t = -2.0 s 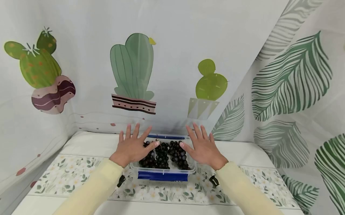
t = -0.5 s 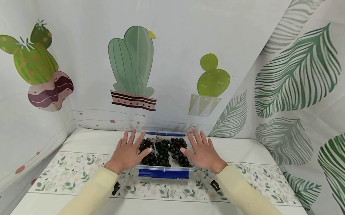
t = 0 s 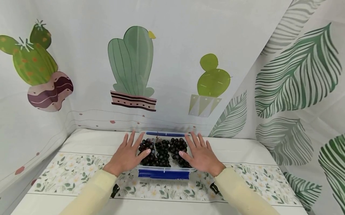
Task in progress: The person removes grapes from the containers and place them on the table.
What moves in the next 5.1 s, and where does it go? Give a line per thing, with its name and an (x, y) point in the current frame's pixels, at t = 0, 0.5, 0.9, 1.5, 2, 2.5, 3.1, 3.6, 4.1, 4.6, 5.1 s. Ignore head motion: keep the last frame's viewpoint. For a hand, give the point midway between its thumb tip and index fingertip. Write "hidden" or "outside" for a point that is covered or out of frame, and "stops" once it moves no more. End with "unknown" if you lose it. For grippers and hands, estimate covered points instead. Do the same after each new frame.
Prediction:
dark purple grape bunch with reddish tip: (178, 152) (178, 152) (178, 152) (178, 152) (178, 152) (178, 152) (178, 152) (179, 155) (181, 157) stops

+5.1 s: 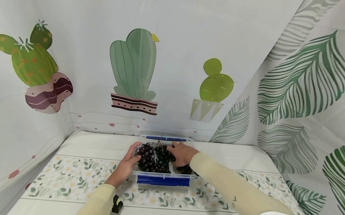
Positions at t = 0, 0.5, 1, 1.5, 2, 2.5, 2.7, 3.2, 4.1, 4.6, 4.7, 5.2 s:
dark purple grape bunch with reddish tip: (183, 167) (183, 168) (185, 168) (186, 166) (185, 164) (186, 162) (187, 161) (196, 158) (222, 158) (233, 160) (235, 160) (242, 159)
right hand: (171, 158) (170, 159) (170, 159) (170, 157) (169, 151) (167, 147) (167, 147) (172, 141) (194, 140) (208, 144) (211, 144) (226, 150)

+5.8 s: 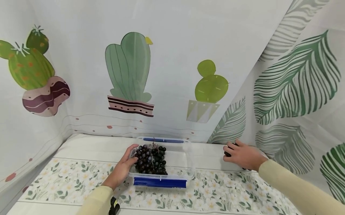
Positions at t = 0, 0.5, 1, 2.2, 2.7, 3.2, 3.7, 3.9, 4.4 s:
dark purple grape bunch with reddish tip: (233, 156) (225, 161) (219, 164) stops
right hand: (231, 156) (221, 164) (214, 166) (204, 167) (196, 166) (179, 167) (167, 164) unknown

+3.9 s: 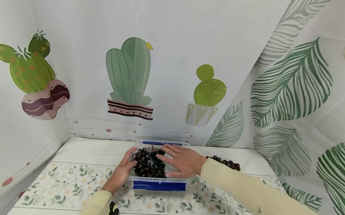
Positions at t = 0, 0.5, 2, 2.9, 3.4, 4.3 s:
greenish-black grape bunch: (158, 164) (158, 164) (159, 170) (169, 164) (167, 161) (175, 157)

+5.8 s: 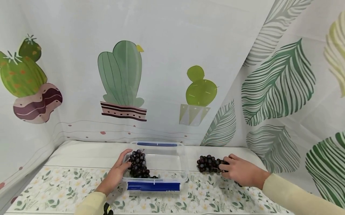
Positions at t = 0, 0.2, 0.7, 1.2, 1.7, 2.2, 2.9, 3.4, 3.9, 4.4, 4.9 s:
greenish-black grape bunch: (233, 177) (225, 178) (212, 179) (217, 175) stops
dark purple grape bunch: (139, 165) (139, 165) (139, 165) (139, 165) (139, 165) (139, 165) (139, 165) (139, 165) (139, 168) (144, 167) (149, 163)
right hand: (229, 177) (226, 180) (213, 186) (204, 185) (191, 179) (167, 174) (139, 161) (134, 156) (130, 159) (137, 161) (139, 153)

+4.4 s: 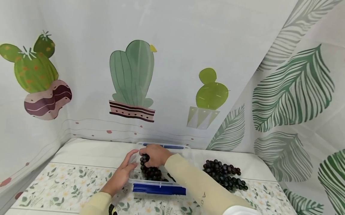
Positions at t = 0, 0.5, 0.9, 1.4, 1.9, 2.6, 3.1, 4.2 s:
dark purple grape bunch: (150, 169) (156, 165) (159, 159) (163, 160) (165, 157) (177, 156) (207, 158) (243, 205)
right hand: (143, 162) (146, 154) (151, 152) (156, 152) (158, 149) (170, 147) (201, 151) (241, 204)

